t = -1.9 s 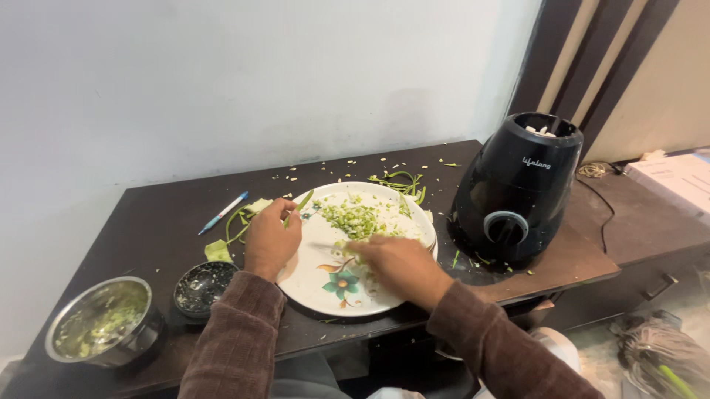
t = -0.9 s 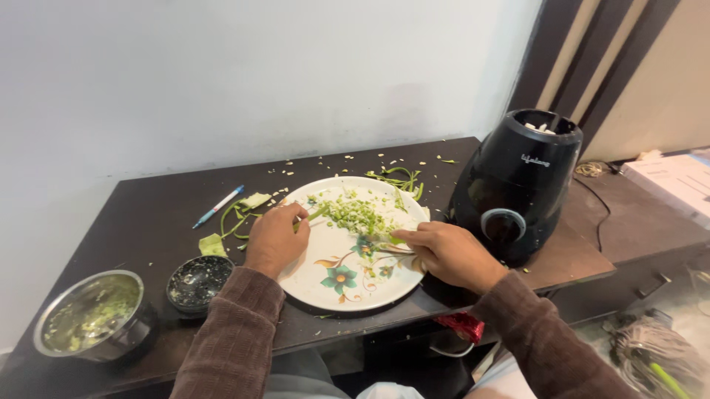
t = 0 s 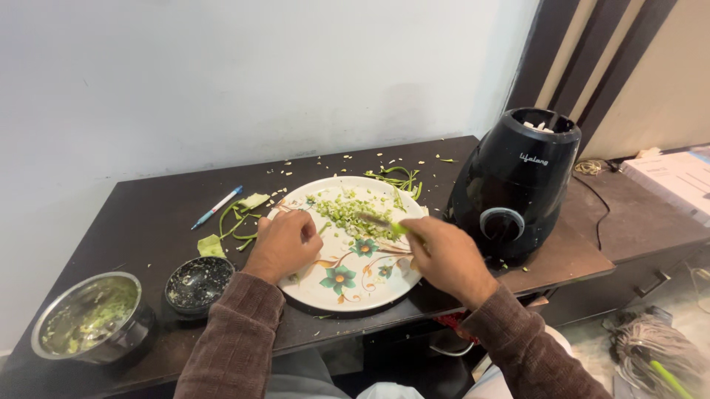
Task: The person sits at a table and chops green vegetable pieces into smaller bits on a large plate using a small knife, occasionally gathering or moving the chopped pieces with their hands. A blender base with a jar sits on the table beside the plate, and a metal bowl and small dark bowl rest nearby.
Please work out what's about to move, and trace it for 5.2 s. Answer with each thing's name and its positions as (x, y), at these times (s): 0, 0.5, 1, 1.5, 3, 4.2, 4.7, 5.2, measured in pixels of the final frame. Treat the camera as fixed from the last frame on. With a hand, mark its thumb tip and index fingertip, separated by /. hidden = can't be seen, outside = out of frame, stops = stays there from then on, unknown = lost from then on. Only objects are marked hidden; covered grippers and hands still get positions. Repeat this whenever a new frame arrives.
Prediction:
small knife with green handle: (388, 225) (421, 208) (418, 204) (413, 209) (364, 203) (363, 212) (364, 222) (344, 263)
left hand: (317, 239)/(310, 241) (315, 235)/(310, 237) (315, 231)/(312, 224) (315, 233)/(312, 227) (336, 207)/(334, 205) (331, 222)/(330, 220) (324, 249)/(320, 250) (320, 250)/(317, 252)
right hand: (407, 240)/(401, 225) (431, 232)/(428, 204) (427, 226)/(425, 202) (431, 232)/(422, 209) (387, 212)/(373, 199) (383, 240)/(379, 217) (384, 251)/(378, 224) (362, 286)/(357, 262)

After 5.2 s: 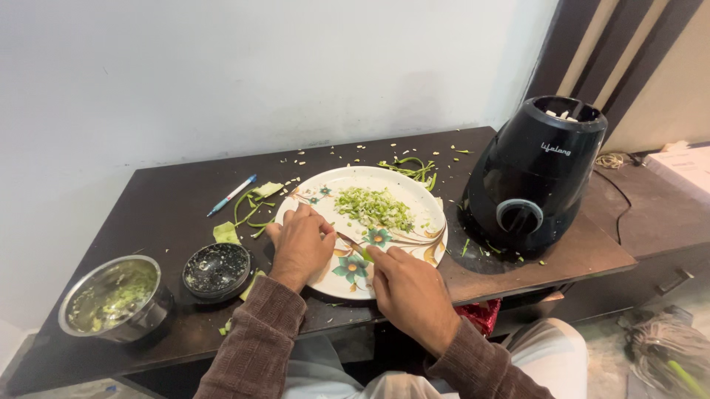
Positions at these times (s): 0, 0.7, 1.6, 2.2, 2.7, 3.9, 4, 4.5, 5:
small knife with green handle: (358, 249) (358, 244) (357, 243) (353, 251) (360, 240) (354, 249) (353, 248) (364, 229) (357, 231)
left hand: (334, 237)/(331, 239) (334, 239)/(329, 240) (331, 239)/(329, 241) (331, 238)/(327, 242) (331, 238)/(327, 243) (332, 239)/(328, 240) (332, 239)/(328, 239) (322, 233)/(326, 228) (329, 229)/(334, 207)
right hand: (376, 273)/(371, 250) (377, 269)/(371, 244) (371, 270)/(366, 245) (371, 281)/(368, 257) (379, 270)/(375, 248) (382, 282)/(368, 248) (384, 281)/(366, 247) (386, 258)/(371, 232) (383, 252)/(370, 231)

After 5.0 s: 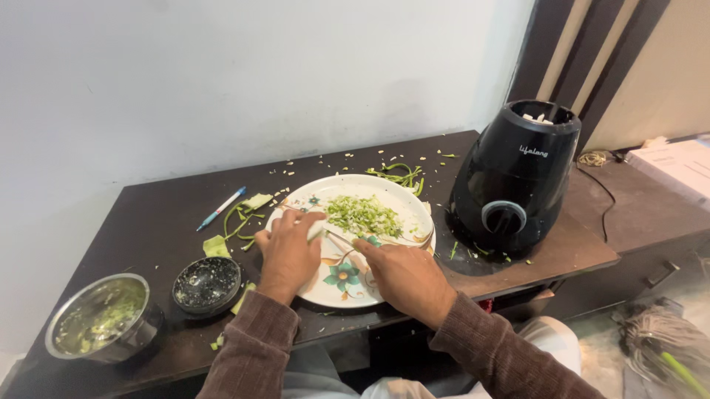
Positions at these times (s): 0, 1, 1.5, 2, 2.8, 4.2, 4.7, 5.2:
small knife with green handle: (347, 242) (356, 240) (354, 252) (342, 249) (353, 259) (368, 262) (352, 254) (344, 254)
thin green vegetable strip: (314, 236) (306, 228) (327, 245) hidden hidden (313, 277) (333, 243) hidden
left hand: (321, 241)/(325, 219) (301, 236)/(297, 239) (322, 247)/(320, 250) (324, 245)/(323, 251) (324, 246)/(324, 251) (320, 245)/(316, 249) (326, 245)/(326, 249) (327, 243)/(325, 248)
right hand: (374, 262)/(360, 241) (373, 264)/(362, 242) (377, 275)/(368, 249) (368, 276)/(357, 254) (384, 290)/(367, 260) (387, 290)/(379, 263) (367, 279)/(362, 256) (369, 283)/(356, 252)

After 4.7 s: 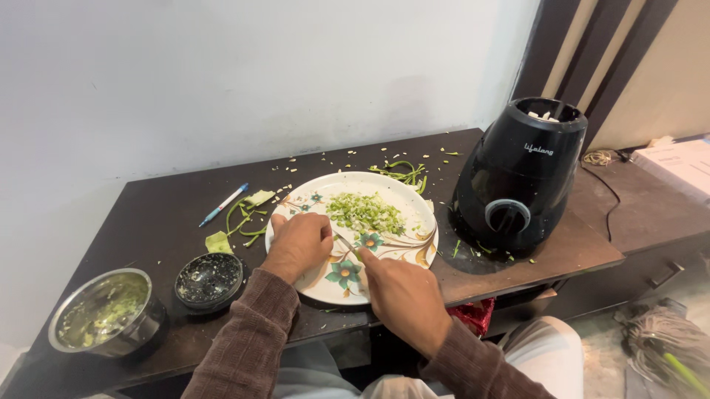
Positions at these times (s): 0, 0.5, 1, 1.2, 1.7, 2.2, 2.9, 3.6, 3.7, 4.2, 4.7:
small knife with green handle: (353, 249) (345, 249) (353, 250) (345, 244) (348, 240) (342, 247) (350, 241) (345, 247) (353, 240) (337, 250) (350, 237)

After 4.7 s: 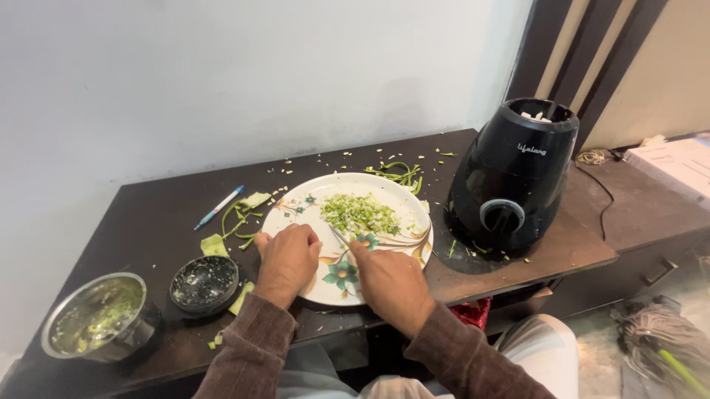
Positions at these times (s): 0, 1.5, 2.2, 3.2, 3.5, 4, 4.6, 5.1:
small knife with green handle: (344, 239) (333, 254) (335, 256) (333, 255) (331, 253) (352, 251) (334, 253) (336, 252)
right hand: (365, 268)/(356, 245) (352, 282)/(343, 256) (363, 283)/(349, 254) (358, 283)/(345, 255) (353, 283)/(342, 254) (384, 280)/(366, 251) (356, 279)/(344, 254) (363, 282)/(351, 256)

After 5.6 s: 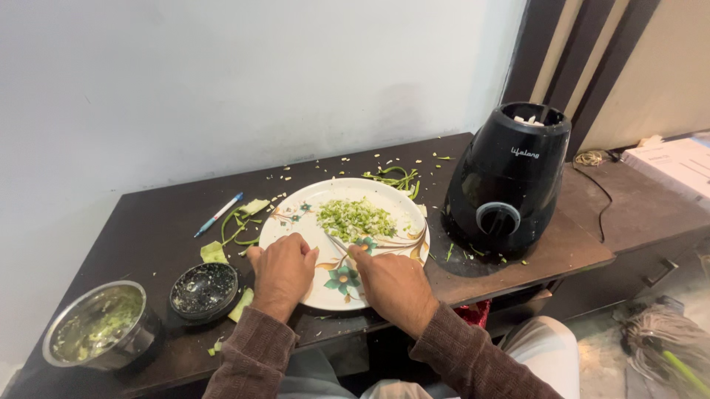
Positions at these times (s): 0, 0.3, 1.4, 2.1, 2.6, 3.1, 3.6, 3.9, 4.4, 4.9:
small knife with green handle: (342, 246) (331, 259) (334, 259) (336, 254) (334, 250) (334, 263) (336, 258) (328, 261) (333, 262) (352, 255)
right hand: (364, 272)/(354, 249) (356, 281)/(343, 257) (352, 284)/(345, 261) (365, 282)/(350, 254) (358, 280)/(351, 255) (366, 294)/(351, 265) (356, 284)/(350, 260) (352, 290)/(340, 263) (367, 289)/(347, 263) (380, 273)/(367, 256)

